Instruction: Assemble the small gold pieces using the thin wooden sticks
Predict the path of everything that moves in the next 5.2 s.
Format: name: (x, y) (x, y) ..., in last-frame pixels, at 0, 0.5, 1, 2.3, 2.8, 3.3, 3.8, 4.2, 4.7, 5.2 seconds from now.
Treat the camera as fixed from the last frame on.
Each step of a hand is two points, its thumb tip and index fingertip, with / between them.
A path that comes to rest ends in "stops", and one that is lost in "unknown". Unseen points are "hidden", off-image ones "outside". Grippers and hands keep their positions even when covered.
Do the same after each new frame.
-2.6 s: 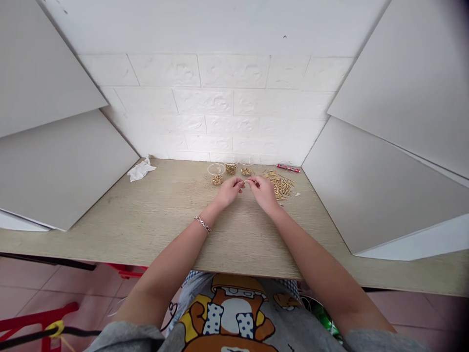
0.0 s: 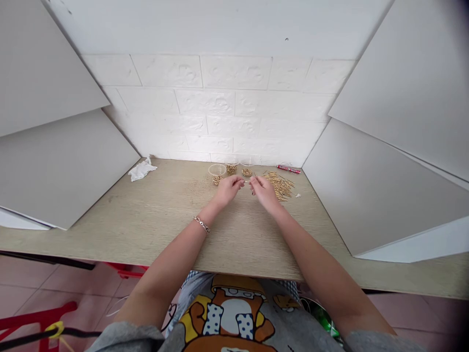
left hand: (243, 182)/(245, 185) (245, 184)/(247, 188) (243, 182)/(245, 186) (244, 180)/(246, 182) (222, 170)/(218, 176) (222, 181)/(217, 183) stops
right hand: (251, 178)/(249, 186) (250, 181)/(252, 191) (249, 180)/(248, 185) (255, 181)/(252, 183) (278, 180)/(275, 184) (277, 176)/(274, 175) (277, 174)/(272, 174) stops

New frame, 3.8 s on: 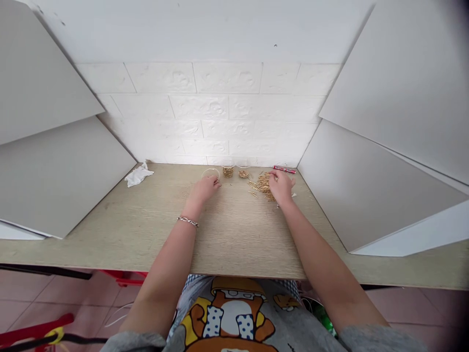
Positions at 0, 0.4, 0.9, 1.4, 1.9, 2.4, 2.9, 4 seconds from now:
left hand: (219, 185)/(216, 186) (219, 185)/(215, 189) (220, 184)/(216, 188) (219, 182)/(216, 185) (219, 179)/(216, 182) (220, 176)/(217, 185) (216, 171)/(216, 178) (243, 189)/(239, 191)
right hand: (273, 175)/(267, 175) (271, 176)/(266, 176) (270, 176)/(265, 176) (270, 176)/(265, 176) (235, 171)/(232, 163) (223, 176)/(224, 175) (224, 170)/(225, 174) (251, 180)/(248, 182)

